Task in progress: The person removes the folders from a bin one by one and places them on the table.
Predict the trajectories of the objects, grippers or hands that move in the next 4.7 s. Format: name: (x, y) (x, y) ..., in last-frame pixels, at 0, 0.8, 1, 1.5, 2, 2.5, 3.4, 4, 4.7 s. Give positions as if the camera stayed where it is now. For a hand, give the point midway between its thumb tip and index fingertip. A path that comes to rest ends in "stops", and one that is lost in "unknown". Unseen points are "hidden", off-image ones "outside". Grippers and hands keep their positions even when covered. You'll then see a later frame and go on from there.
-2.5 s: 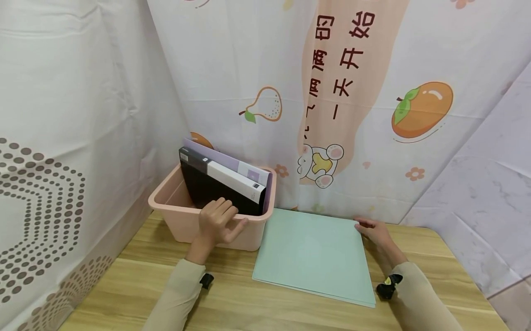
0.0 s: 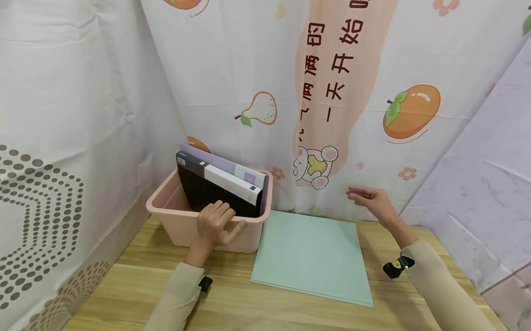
right hand: (350, 194) (292, 189) (280, 193) (262, 195) (263, 193) (260, 193) (256, 192) (255, 193) (252, 195)

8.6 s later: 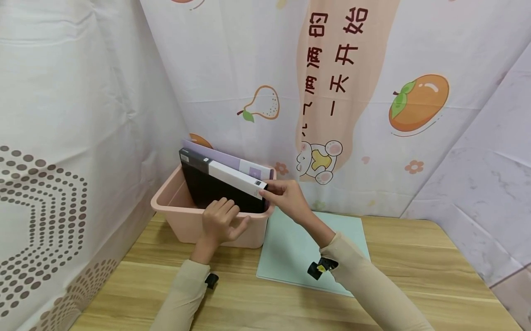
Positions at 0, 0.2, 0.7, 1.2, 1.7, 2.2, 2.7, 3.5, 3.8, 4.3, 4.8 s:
black folder with white spine label: (223, 184) (223, 183) (223, 182) (225, 181) (224, 180) (221, 179) (219, 175) (213, 166) stops
right hand: (257, 190) (257, 190) (259, 188) (261, 184) (261, 182) (266, 184) (269, 174) (285, 167) stops

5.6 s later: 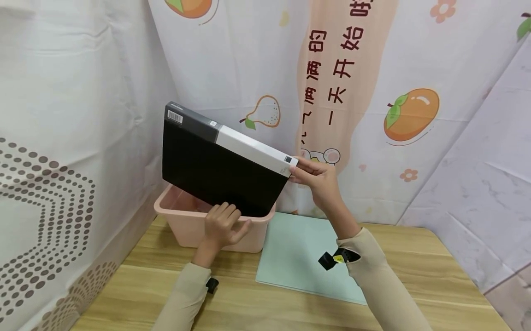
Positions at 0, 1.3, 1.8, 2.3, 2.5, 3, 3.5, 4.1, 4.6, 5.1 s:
black folder with white spine label: (225, 163) (228, 153) (249, 169) (267, 171) (274, 174) (284, 177) (294, 179) (309, 187) (326, 196) (343, 225)
right hand: (291, 165) (294, 130) (315, 132) (337, 140) (345, 145) (356, 153) (369, 160) (388, 168) (404, 174) (405, 185)

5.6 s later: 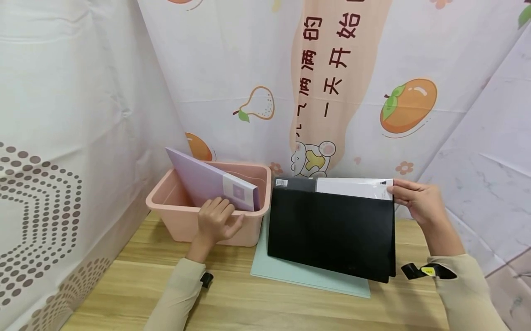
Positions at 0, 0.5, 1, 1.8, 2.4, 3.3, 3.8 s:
black folder with white spine label: (331, 228) (327, 235) (323, 239) (318, 244) stops
right hand: (393, 185) (385, 195) (380, 202) (371, 206) stops

